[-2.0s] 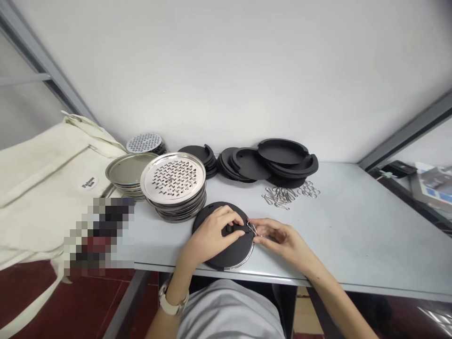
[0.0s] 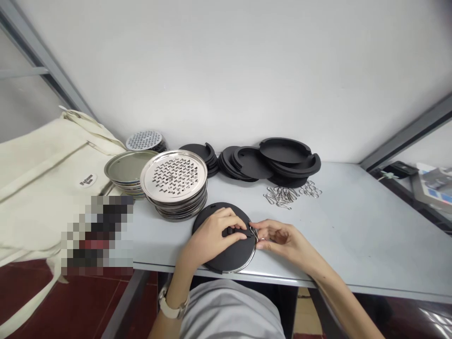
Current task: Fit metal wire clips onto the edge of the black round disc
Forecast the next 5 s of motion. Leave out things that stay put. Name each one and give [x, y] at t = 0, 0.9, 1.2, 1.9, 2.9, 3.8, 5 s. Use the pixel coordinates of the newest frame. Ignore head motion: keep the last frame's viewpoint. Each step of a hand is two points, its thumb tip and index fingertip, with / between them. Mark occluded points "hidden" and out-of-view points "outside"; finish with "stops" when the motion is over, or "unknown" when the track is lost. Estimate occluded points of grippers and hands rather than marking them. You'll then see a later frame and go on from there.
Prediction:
metal wire clip: [254, 232] [254, 232] [254, 232] [254, 230] [260, 228] [260, 209] [249, 209]
left hand: [246, 235]/[249, 233] [246, 234]/[248, 234] [247, 234]/[246, 234] [245, 230]/[247, 232] [244, 219]/[246, 221] [245, 224]/[250, 214] [247, 220]/[247, 222]
right hand: [257, 244]/[250, 228] [258, 245]/[252, 230] [257, 245]/[251, 230] [258, 243]/[253, 228] [266, 236]/[257, 221] [261, 214]/[263, 221] [252, 209]/[264, 220]

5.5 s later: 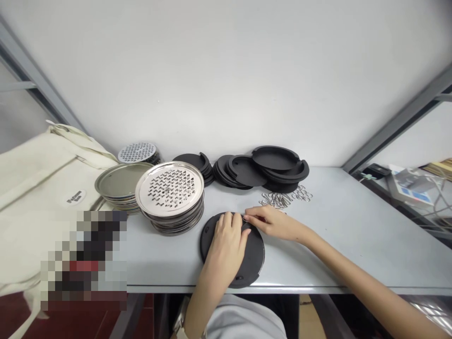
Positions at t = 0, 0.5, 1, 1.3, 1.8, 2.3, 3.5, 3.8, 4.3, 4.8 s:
left hand: [247, 228]/[246, 230] [247, 229]/[245, 230] [246, 229]/[244, 232] [246, 229]/[244, 231] [246, 228]/[245, 231] [246, 228]/[245, 231] [245, 229]/[245, 231] [245, 229]/[245, 231] [246, 230]/[245, 232] [247, 230]/[252, 221]

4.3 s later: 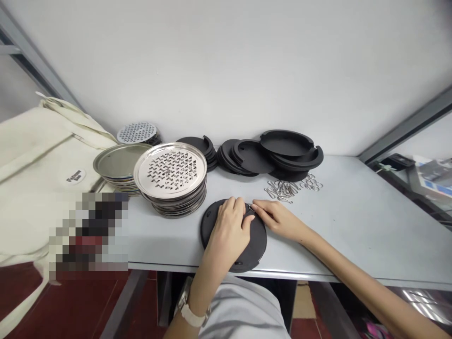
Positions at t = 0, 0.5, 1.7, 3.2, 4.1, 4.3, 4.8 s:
left hand: [249, 216]/[248, 218] [250, 216]/[256, 208] [251, 215]/[257, 208] [251, 217]/[256, 205] [252, 217]/[255, 202] [251, 217]/[264, 190] [249, 217]/[258, 189]
right hand: [253, 207]/[264, 219] [254, 207]/[260, 219] [257, 209]/[265, 221] [262, 211]/[269, 225] stops

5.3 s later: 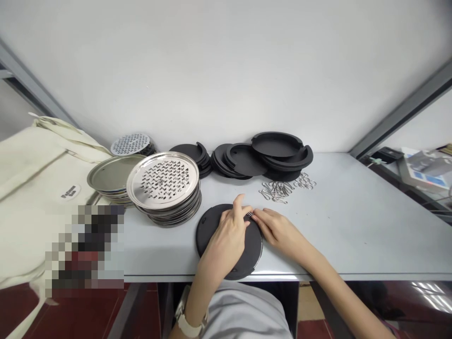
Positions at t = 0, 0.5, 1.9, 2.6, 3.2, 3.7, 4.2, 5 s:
left hand: [245, 223]/[250, 198] [244, 223]/[250, 204] [247, 224]/[252, 200] [247, 223]/[253, 211] [247, 223]/[254, 213] [247, 224]/[251, 216] [240, 215]/[242, 222] [245, 229]/[236, 230]
right hand: [255, 217]/[254, 224] [256, 218]/[255, 226] [256, 219]/[256, 230] [256, 219]/[262, 231] [255, 220]/[261, 226] [252, 216]/[265, 224] [251, 215]/[265, 223] [248, 216]/[261, 224]

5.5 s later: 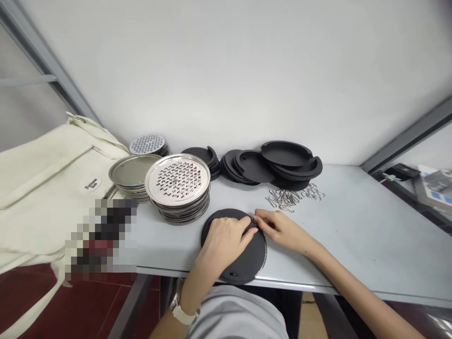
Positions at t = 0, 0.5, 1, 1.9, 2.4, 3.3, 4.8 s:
left hand: [254, 228]/[246, 229] [254, 228]/[247, 222] [254, 227]/[242, 223] [255, 227]/[253, 217] [256, 228]/[254, 219] [257, 228]/[255, 218] [238, 211]/[236, 227]
right hand: [255, 218]/[266, 229] [255, 217]/[264, 229] [255, 217]/[264, 228] [256, 219]/[261, 229] [256, 219]/[262, 231] [259, 221]/[267, 234] [282, 212]/[285, 220]

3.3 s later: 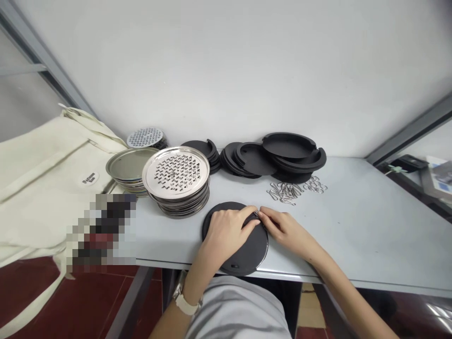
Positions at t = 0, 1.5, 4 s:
left hand: [257, 221]/[256, 211] [238, 204]/[236, 220] [236, 221]/[243, 227]
right hand: [259, 214]/[268, 227] [283, 204]/[286, 212] unknown

